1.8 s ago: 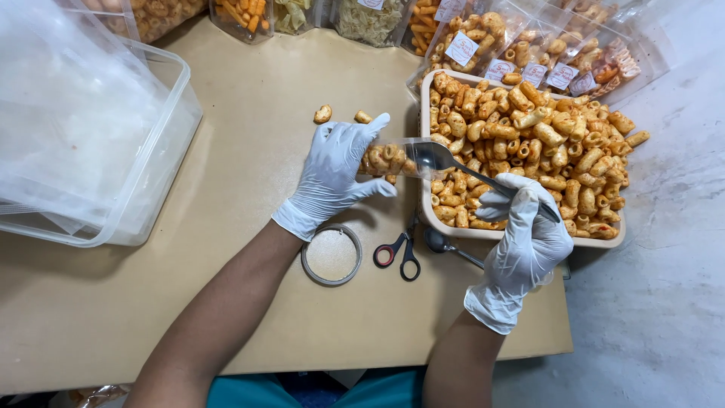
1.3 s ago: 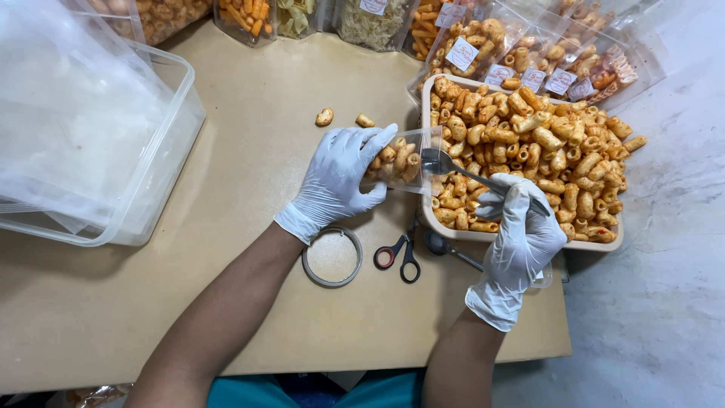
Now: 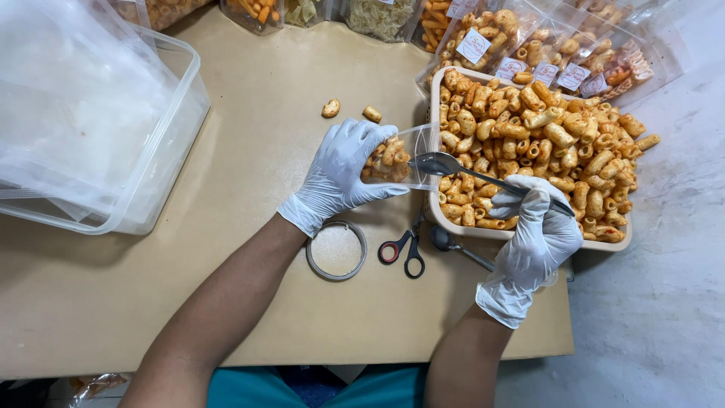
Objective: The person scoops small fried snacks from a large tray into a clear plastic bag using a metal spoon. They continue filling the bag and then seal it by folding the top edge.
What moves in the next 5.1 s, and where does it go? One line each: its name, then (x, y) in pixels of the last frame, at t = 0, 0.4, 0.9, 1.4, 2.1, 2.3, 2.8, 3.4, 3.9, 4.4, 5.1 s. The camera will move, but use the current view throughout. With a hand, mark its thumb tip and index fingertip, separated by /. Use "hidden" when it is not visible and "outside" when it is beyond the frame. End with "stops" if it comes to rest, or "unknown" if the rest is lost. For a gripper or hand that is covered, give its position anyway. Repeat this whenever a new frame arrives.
long metal spoon: (485, 178) (483, 173) (479, 174) (480, 175) (477, 174) (477, 174) (473, 174) (478, 173) (496, 173) (529, 177) (503, 185)
left hand: (408, 191)/(397, 132) (408, 187)/(391, 126) (410, 190)/(397, 129) (410, 177)/(388, 123) (407, 176)/(385, 123) (409, 177)/(387, 124) (409, 180)/(393, 127) (400, 175)/(401, 117) (402, 168)/(402, 121) (405, 165)/(391, 128) (401, 188)/(402, 129)
right hand: (538, 184)/(508, 180) (536, 188)/(509, 178) (532, 182)/(504, 178) (531, 188)/(504, 181) (523, 185)/(497, 177) (523, 184)/(496, 177) (516, 182)/(493, 176) (515, 176)/(495, 172) (548, 188)/(519, 177) (598, 207)/(561, 186) (542, 177)/(518, 179)

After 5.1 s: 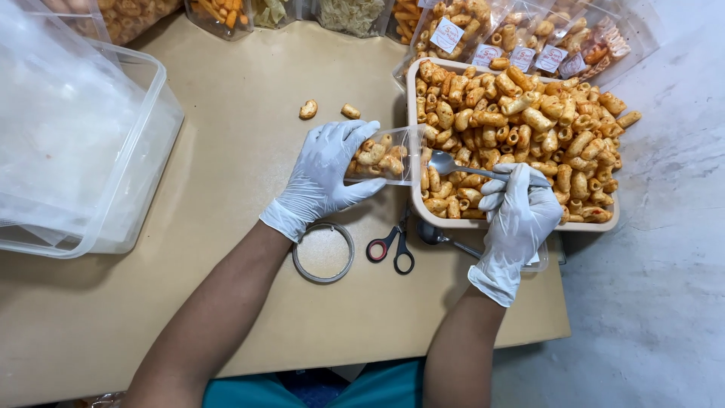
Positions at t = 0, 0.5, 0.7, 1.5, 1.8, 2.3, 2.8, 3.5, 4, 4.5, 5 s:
clear plastic bag of fried snacks: (378, 156) (379, 156) (379, 157) (381, 155) (379, 152) (377, 140) (381, 142) (386, 150) (383, 149) (391, 156) (388, 154)
long metal spoon: (485, 173) (494, 172) (488, 170) (512, 176) (459, 163) (483, 162) (494, 157) (474, 164) (476, 156) (459, 161) (483, 165)
left hand: (383, 184)/(378, 125) (389, 186)/(378, 129) (387, 187)/(379, 129) (391, 185)/(377, 126) (387, 177)/(371, 124) (375, 162)/(372, 115) (379, 165)/(363, 121) (388, 188)/(372, 124) (388, 190)/(374, 125) stops
right hand: (522, 163)/(499, 167) (540, 166)/(515, 167) (525, 161)/(502, 164) (565, 175)/(543, 171) (499, 170)/(481, 163) (537, 176)/(509, 168) (540, 183)/(519, 167) (514, 175)/(492, 165) (531, 173)/(503, 162) (501, 171)/(479, 161) (531, 177)/(505, 167)

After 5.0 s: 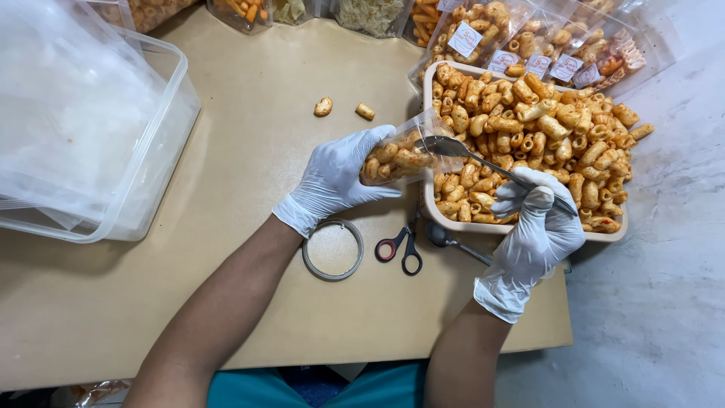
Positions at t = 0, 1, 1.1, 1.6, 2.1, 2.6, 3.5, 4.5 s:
clear plastic bag of fried snacks: (402, 155) (402, 155) (402, 157) (403, 159) (399, 148) (400, 147) (405, 155) (389, 126)
long metal spoon: (498, 170) (501, 166) (500, 171) (508, 175) (520, 179) (507, 184) (510, 168) (484, 173)
left hand: (402, 188)/(394, 129) (399, 189)/(392, 130) (400, 189)/(394, 130) (407, 188)/(393, 136) (400, 179)/(386, 129) (397, 179)/(384, 123) (404, 185)/(393, 134) (394, 165)/(370, 114)
right hand: (547, 184)/(520, 173) (547, 189)/(522, 171) (546, 188)/(523, 176) (556, 192)/(532, 180) (556, 181)/(539, 177) (540, 172)/(515, 179) (543, 180)/(522, 170) (500, 188)/(495, 176)

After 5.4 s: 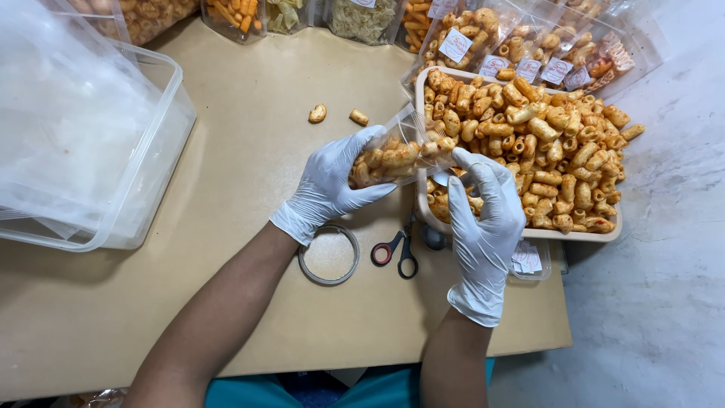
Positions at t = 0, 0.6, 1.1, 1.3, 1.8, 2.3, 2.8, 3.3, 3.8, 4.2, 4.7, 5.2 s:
clear plastic bag of fried snacks: (397, 155) (400, 171) (397, 180) (399, 175) (401, 158) (409, 166) (430, 150) (412, 158) (412, 155) (405, 159) (404, 171) (393, 172)
left hand: (395, 188)/(381, 131) (400, 201)/(396, 139) (403, 201)/(400, 156) (402, 203)/(391, 134) (391, 170)/(389, 133) (393, 193)/(391, 141) (372, 148)/(363, 111) (342, 127)/(361, 107) (384, 153)/(377, 120) (381, 154)/(373, 117) (409, 209)/(400, 128) (409, 199)/(396, 136)
right hand: (453, 176)/(457, 151) (438, 175)/(443, 152) (427, 183)/(417, 161) (432, 176)/(429, 156) (440, 172)/(441, 158) (436, 173)/(452, 154) (478, 163)/(495, 166) (453, 173)/(466, 170) (460, 170)/(473, 148) (450, 176)/(451, 155) (433, 178)/(435, 159) (418, 192)/(427, 173)

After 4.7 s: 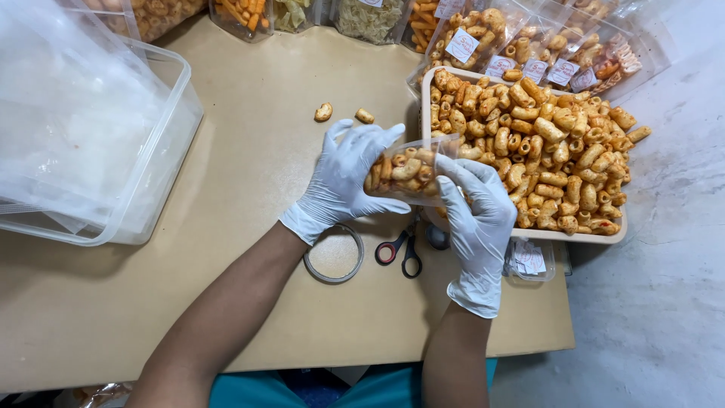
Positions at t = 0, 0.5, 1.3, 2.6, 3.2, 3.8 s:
clear plastic bag of fried snacks: (409, 170) (398, 171) (381, 174) (382, 196) (385, 200) (386, 194)
left hand: (413, 207)/(405, 127) (413, 198)/(402, 134) (408, 185)/(393, 141) (416, 181)/(426, 152) (425, 190)/(433, 173) (408, 168)/(414, 170)
right hand: (438, 176)/(440, 158) (423, 191)/(432, 172) (415, 193)/(410, 172) (414, 188)/(434, 176) (415, 204)/(418, 181) (423, 185)/(421, 165)

